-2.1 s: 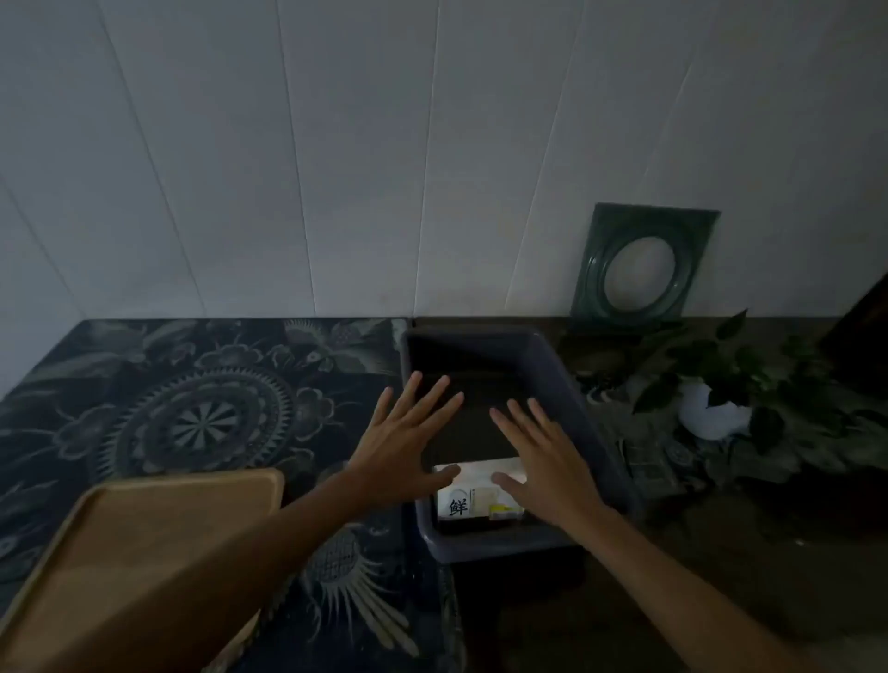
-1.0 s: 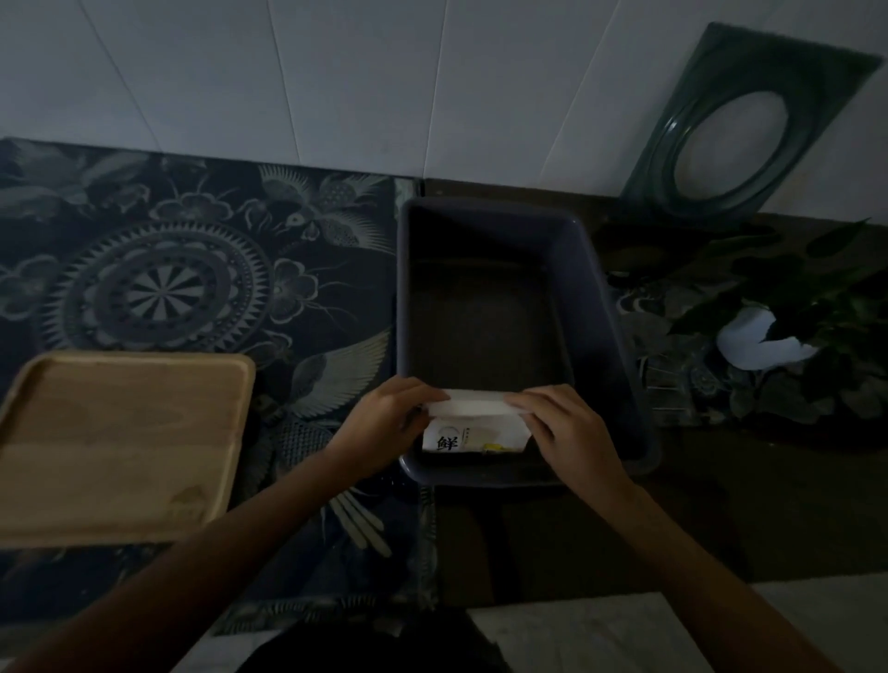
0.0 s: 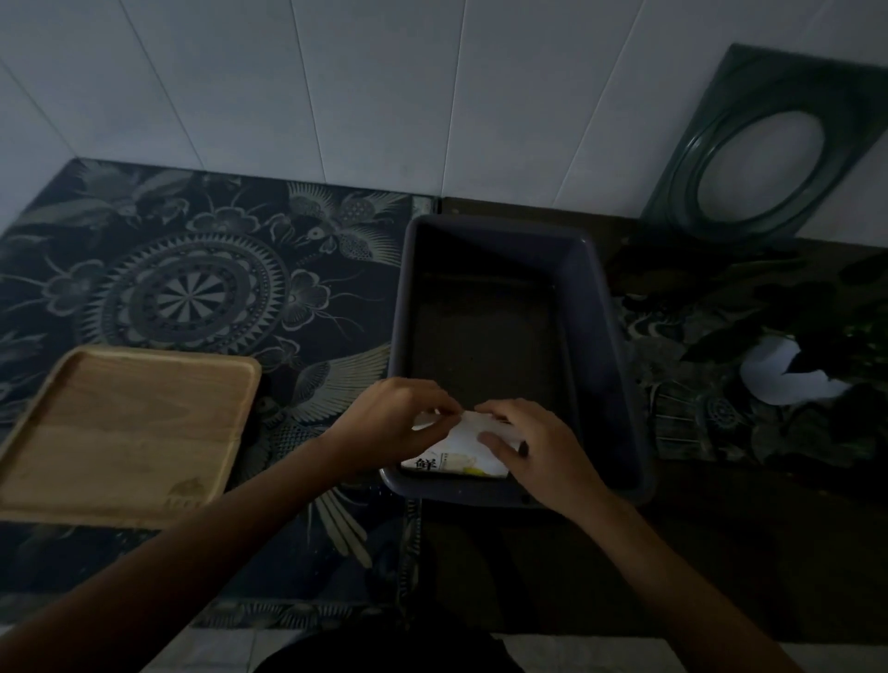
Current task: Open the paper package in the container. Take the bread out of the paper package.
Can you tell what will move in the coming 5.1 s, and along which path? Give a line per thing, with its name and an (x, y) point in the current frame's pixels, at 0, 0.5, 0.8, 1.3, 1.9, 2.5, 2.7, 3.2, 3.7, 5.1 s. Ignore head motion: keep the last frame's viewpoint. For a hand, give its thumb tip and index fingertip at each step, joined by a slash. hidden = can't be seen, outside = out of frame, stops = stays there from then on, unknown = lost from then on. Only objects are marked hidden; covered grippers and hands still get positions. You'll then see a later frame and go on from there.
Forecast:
white paper bread bag: (462, 445) (456, 433) (456, 412) (458, 400) (446, 408) (458, 403) (456, 407) (456, 407) (456, 398) (469, 412)
stack of brown bread slices: hidden hidden (446, 412) (446, 412) (446, 412) (446, 393) (445, 393) (441, 391) (437, 390) (437, 249)
left hand: (456, 415)/(465, 410) (456, 381)/(462, 386) (454, 345)/(462, 347) (446, 323)/(453, 320) (452, 343)/(459, 323) (440, 340)/(447, 319) (435, 344)/(446, 325) (432, 342)/(438, 314) (431, 340)/(433, 323) (398, 321)/(403, 269)
right hand: (481, 435)/(476, 407) (482, 414)/(473, 375) (471, 418)/(471, 417) (493, 482)/(484, 479) (450, 378)/(434, 384) (432, 420)/(438, 369) (441, 422)/(439, 369) (439, 424)/(434, 368) (437, 403)/(444, 367) (466, 244)/(451, 195)

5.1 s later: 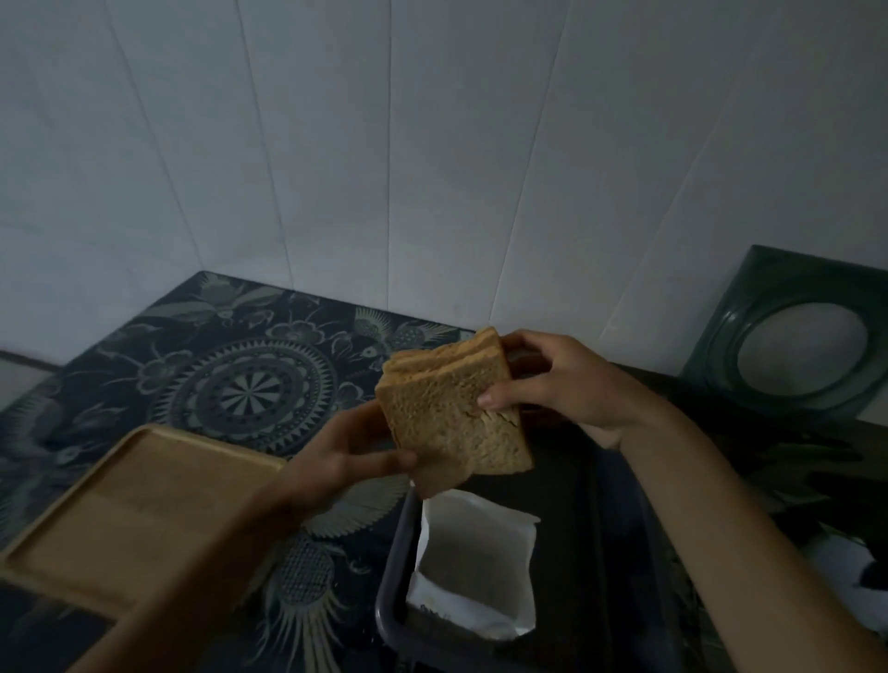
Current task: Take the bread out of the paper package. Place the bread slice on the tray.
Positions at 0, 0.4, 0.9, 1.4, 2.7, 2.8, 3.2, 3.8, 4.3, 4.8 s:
stack of brown bread slices: (452, 412) (338, 446) (164, 493) (148, 541) (164, 565) stops
brown bread slice: hidden hidden hidden hidden (169, 558) (169, 558) (170, 560) (167, 556) (150, 525) (83, 512)
left hand: (416, 460)/(429, 413) (305, 465)/(322, 424) (146, 512)/(178, 497) (122, 566)/(146, 565) (80, 575)/(83, 581) (94, 556)/(101, 556) (145, 537)/(158, 535) (152, 546)/(162, 541) (119, 509)/(136, 502) (47, 495)/(53, 482)
right hand: (482, 405)/(479, 357) (377, 427)/(382, 388) (202, 461)/(236, 443) (172, 499)/(211, 495) (242, 514)/(257, 501) (238, 532)/(260, 522) (198, 547)/(201, 544) (185, 541)/(170, 538) (163, 523)/(180, 511) (95, 510)/(134, 497)

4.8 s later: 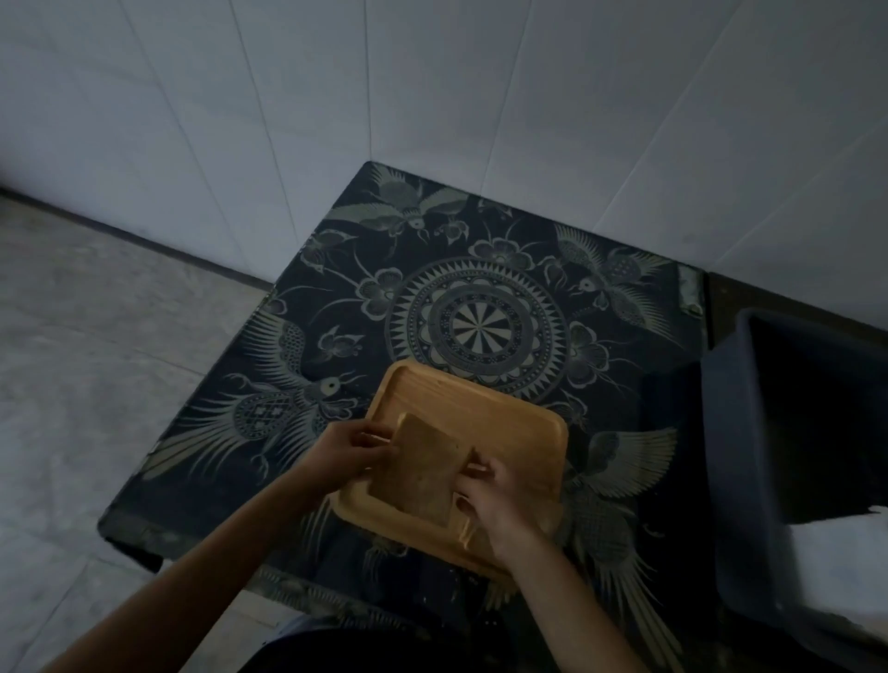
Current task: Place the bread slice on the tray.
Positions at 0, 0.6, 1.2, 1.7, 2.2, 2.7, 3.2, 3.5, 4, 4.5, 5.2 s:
brown bread slice: (420, 469) (393, 481) stops
brown bread slice: hidden hidden hidden hidden hidden (517, 524) (521, 526) (519, 527) (499, 488) (432, 420) (420, 415)
left hand: (395, 454)/(396, 440) (357, 462)/(360, 457) (349, 471)/(355, 472) (350, 478)/(357, 473) (380, 442)/(378, 438) (477, 475)/(477, 472) (497, 500)/(487, 491) (497, 510)/(495, 490) (476, 471)/(475, 449) (410, 407)/(413, 386) (393, 393)/(397, 385)
right hand: (439, 471)/(458, 455) (417, 478)/(425, 465) (415, 483)/(422, 468) (408, 493)/(434, 468) (435, 479)/(441, 469) (545, 500)/(547, 487) (541, 526)/(553, 521) (540, 534)/(548, 528) (524, 477)/(529, 474) (453, 424)/(462, 414) (440, 417)/(457, 401)

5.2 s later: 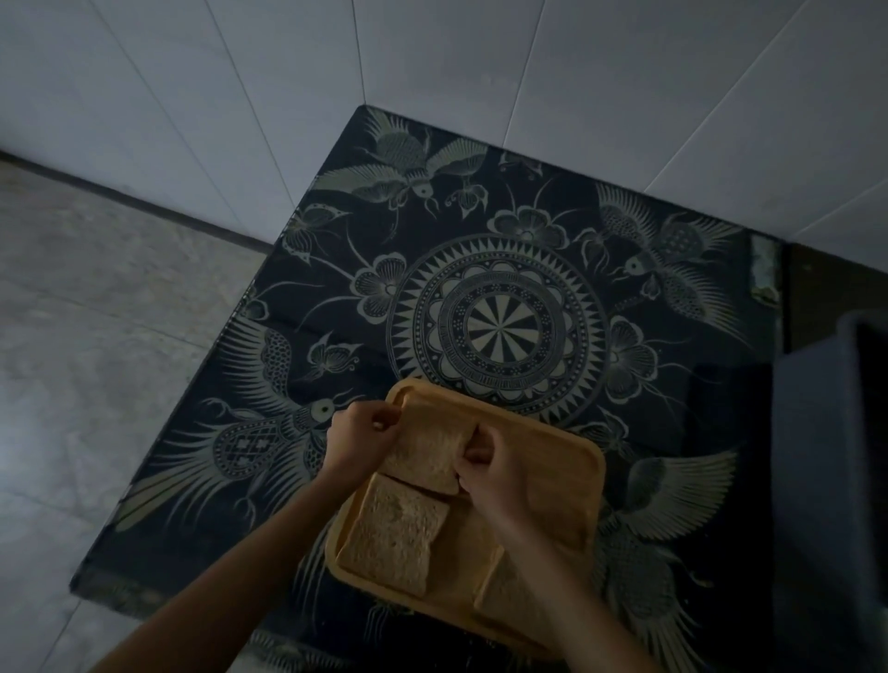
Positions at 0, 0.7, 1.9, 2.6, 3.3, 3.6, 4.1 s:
brown bread slice: (516, 594) (516, 594) (526, 591) (528, 587) (552, 489) (548, 487) (545, 487)
left hand: (396, 425)/(400, 414) (406, 428)/(400, 416) (488, 587)/(486, 568) (502, 580)/(495, 563) (517, 491)/(516, 474) (521, 491)/(527, 479) (512, 491)/(516, 479)
right hand: (453, 453)/(473, 427) (478, 454)/(500, 431) (554, 587)/(561, 571) (561, 579)/(564, 566) (581, 491)/(588, 476) (575, 491)/(584, 479) (581, 499)/(583, 487)

